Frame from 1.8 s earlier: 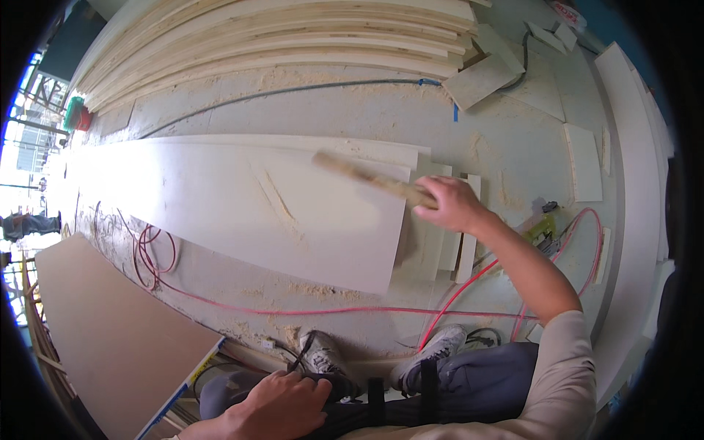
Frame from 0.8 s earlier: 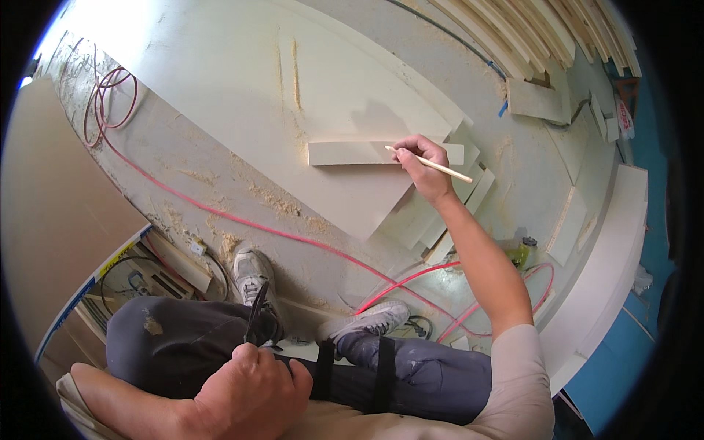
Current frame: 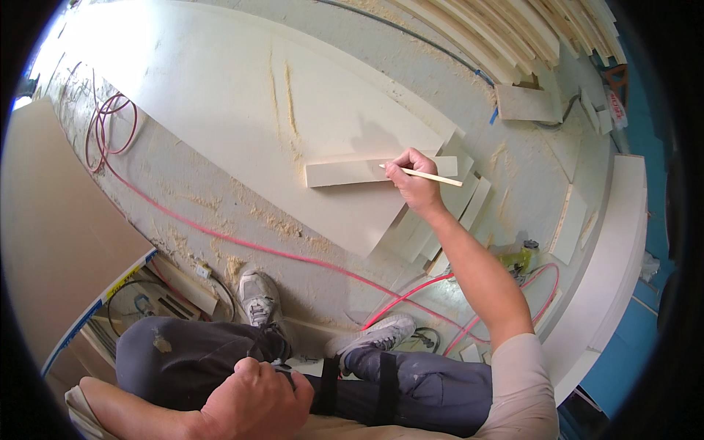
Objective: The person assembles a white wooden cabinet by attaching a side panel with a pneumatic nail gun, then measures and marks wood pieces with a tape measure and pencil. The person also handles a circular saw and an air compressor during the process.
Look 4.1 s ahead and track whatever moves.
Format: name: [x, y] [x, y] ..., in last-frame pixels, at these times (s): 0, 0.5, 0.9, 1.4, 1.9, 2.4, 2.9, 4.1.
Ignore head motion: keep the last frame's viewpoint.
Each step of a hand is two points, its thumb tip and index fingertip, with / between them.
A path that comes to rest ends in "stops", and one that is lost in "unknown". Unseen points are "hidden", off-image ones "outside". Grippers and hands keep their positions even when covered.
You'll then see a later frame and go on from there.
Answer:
short white wood strip: [376, 170] [376, 170] [376, 170] [379, 170] [325, 171] stops
wooden pencil: [422, 175] [419, 174] [424, 175] [447, 169] [472, 166] [408, 171] [394, 176] [406, 175]
right hand: [387, 166]/[393, 170] [385, 165]/[395, 172] [392, 167]/[402, 174] [419, 148]/[424, 151] [459, 143]/[455, 146] [371, 162]/[372, 160] [365, 167]/[369, 165] [378, 161]/[384, 162]

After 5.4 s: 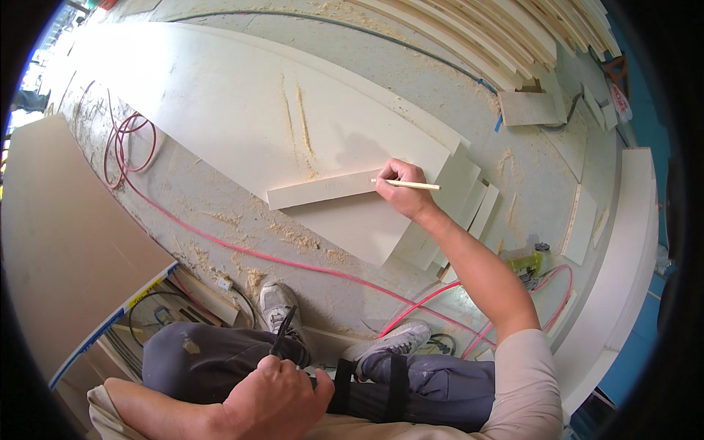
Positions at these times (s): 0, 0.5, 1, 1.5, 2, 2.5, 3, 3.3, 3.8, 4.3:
short white wood strip: [339, 186] [339, 186] [339, 186] [339, 186] [339, 186] [357, 183] [436, 150] [509, 126] stops
wooden pencil: [406, 184] [409, 183] [426, 180] [431, 183] [430, 184] [429, 198] [486, 200] [445, 214] [376, 235] [389, 233]
yellow tape measure: [305, 376] [302, 378] [299, 375] [301, 375] [301, 377] [301, 376] [289, 349] [280, 348] [274, 342] [297, 348]
long white board: [245, 119] [245, 119] [245, 119] [245, 119] [245, 119] [245, 119] [245, 119] [245, 119] [247, 99] [269, 94]
left hand: [307, 399]/[311, 383] [304, 401]/[310, 382] [300, 399]/[311, 379] [300, 399]/[314, 373] [300, 401]/[315, 375] [305, 399]/[317, 375] [300, 398]/[300, 383] [296, 396]/[310, 369] [291, 402]/[303, 368] [310, 406]/[321, 375]
right hand: [378, 185]/[383, 185] [383, 176]/[385, 176] [402, 171]/[400, 174] [402, 173]/[404, 173] [404, 174]/[405, 173] [410, 175]/[414, 158] [473, 184]/[483, 164] [467, 196]/[467, 190] [369, 255]/[365, 261] [377, 249]/[373, 264]

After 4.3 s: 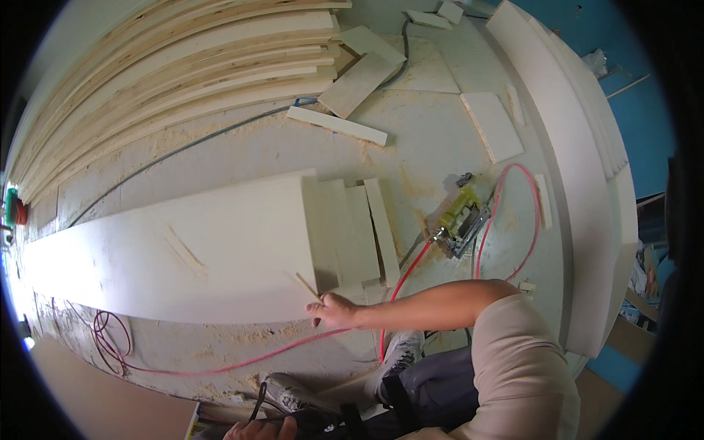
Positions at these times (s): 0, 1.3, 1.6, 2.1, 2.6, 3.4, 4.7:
wooden pencil: [309, 288] [474, 237] [447, 240] [380, 244] [480, 210] [473, 265] [308, 313]
yellow tape measure: [259, 419] [249, 388] [255, 384] [245, 408] [284, 381] [263, 396] [303, 342]
long white board: [148, 262] [195, 238] [195, 238] [179, 254] [225, 230] [214, 223] [214, 223]
green pneumatic nail gun: [462, 218] [482, 223] [473, 238] [473, 238] [473, 238] [486, 255] hidden
left hand: outside/[290, 430] [287, 427]/[281, 395] [287, 428]/[287, 398] [294, 436]/[281, 412] [324, 415]/[317, 380] [274, 408]/[280, 374] [309, 350]/[298, 332]
right hand: [307, 308]/[317, 319] [470, 245]/[483, 246] [442, 243]/[448, 245] [366, 267]/[374, 271] [469, 227]/[470, 237] [472, 272]/[479, 281] [311, 345]/[315, 343]

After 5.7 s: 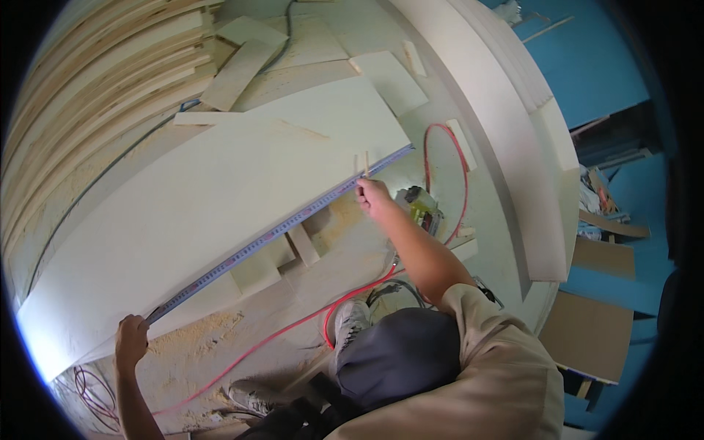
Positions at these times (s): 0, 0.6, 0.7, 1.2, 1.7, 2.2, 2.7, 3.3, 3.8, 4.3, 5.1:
wooden pencil: [365, 167] [290, 173] [265, 223] [219, 281] [212, 283] [213, 282] [212, 281] [211, 282] [217, 290] [361, 270] [319, 201]
yellow tape measure: [141, 326] [143, 307] [144, 306] [145, 311] [147, 310] [146, 310] [146, 310] [146, 310] [147, 309] [229, 362] [174, 408]
long white board: [176, 214] [176, 214] [176, 214] [176, 214] [176, 214] [176, 214] [176, 214] [176, 214] [176, 214] [176, 214] [164, 224]
left hand: [144, 323]/[145, 328] [150, 300]/[142, 303] [152, 301]/[144, 303] [154, 302]/[142, 306] [155, 302]/[144, 306] [154, 302]/[144, 306] [154, 301]/[144, 306] [153, 302]/[144, 306] [155, 302]/[144, 305] [239, 351]/[241, 349] [182, 392]/[175, 394]
right hand: [358, 180]/[361, 186] [269, 190]/[272, 201] [236, 232]/[239, 235] [196, 288]/[197, 282] [189, 287]/[194, 286] [191, 287]/[197, 285] [191, 287]/[197, 286] [190, 287]/[197, 285] [199, 299]/[205, 294] [360, 286]/[365, 293] [306, 201]/[310, 218]

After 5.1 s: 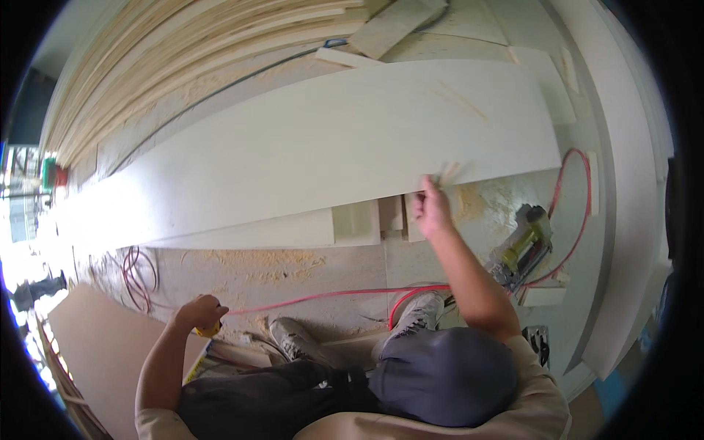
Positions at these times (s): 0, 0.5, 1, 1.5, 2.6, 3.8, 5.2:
wooden pencil: [438, 178] [522, 195] hidden hidden hidden hidden hidden
yellow tape measure: [209, 324] [233, 309] [259, 293] stops
long white board: [269, 154] [292, 180] [333, 176] [546, 194] stops
gray power cord with plug: [467, 313] [467, 313] [467, 313] [467, 313] hidden [431, 316] [455, 342]
left hand: [224, 313]/[217, 313] [237, 308]/[233, 303] [274, 244]/[285, 212] [268, 242]/[283, 213] [233, 319]/[233, 302] [340, 366]/[357, 344] [283, 234]/[292, 206]
right hand: [425, 173]/[424, 192] [514, 195]/[508, 200] [457, 272]/[466, 261] [447, 421]/[452, 419] [481, 309]/[472, 296] [452, 368]/[466, 368] outside

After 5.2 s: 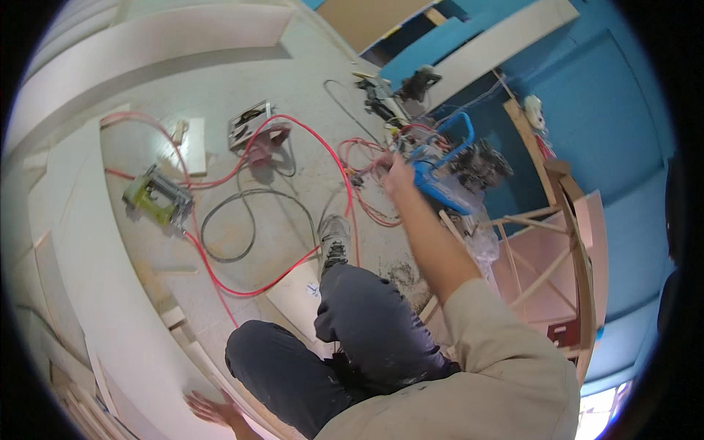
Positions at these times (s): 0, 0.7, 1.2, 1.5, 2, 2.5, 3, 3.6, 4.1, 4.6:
gray power cord with plug: [259, 220] [408, 189] [415, 156] [395, 168] [383, 181] [382, 181] [382, 180] stops
left hand: [216, 389]/[190, 389] [216, 387]/[186, 389] [230, 237]/[221, 236] [294, 217]/[288, 219] [284, 217]/[269, 225] [284, 214]/[265, 222] [282, 214]/[264, 222] [284, 214]/[266, 223] [283, 213]/[267, 220] [290, 209]/[275, 219]
right hand: [401, 152]/[391, 155] [578, 125]/[580, 127] [424, 133]/[426, 133] [400, 124]/[400, 123] [410, 151]/[410, 151] [403, 156]/[408, 156] stops

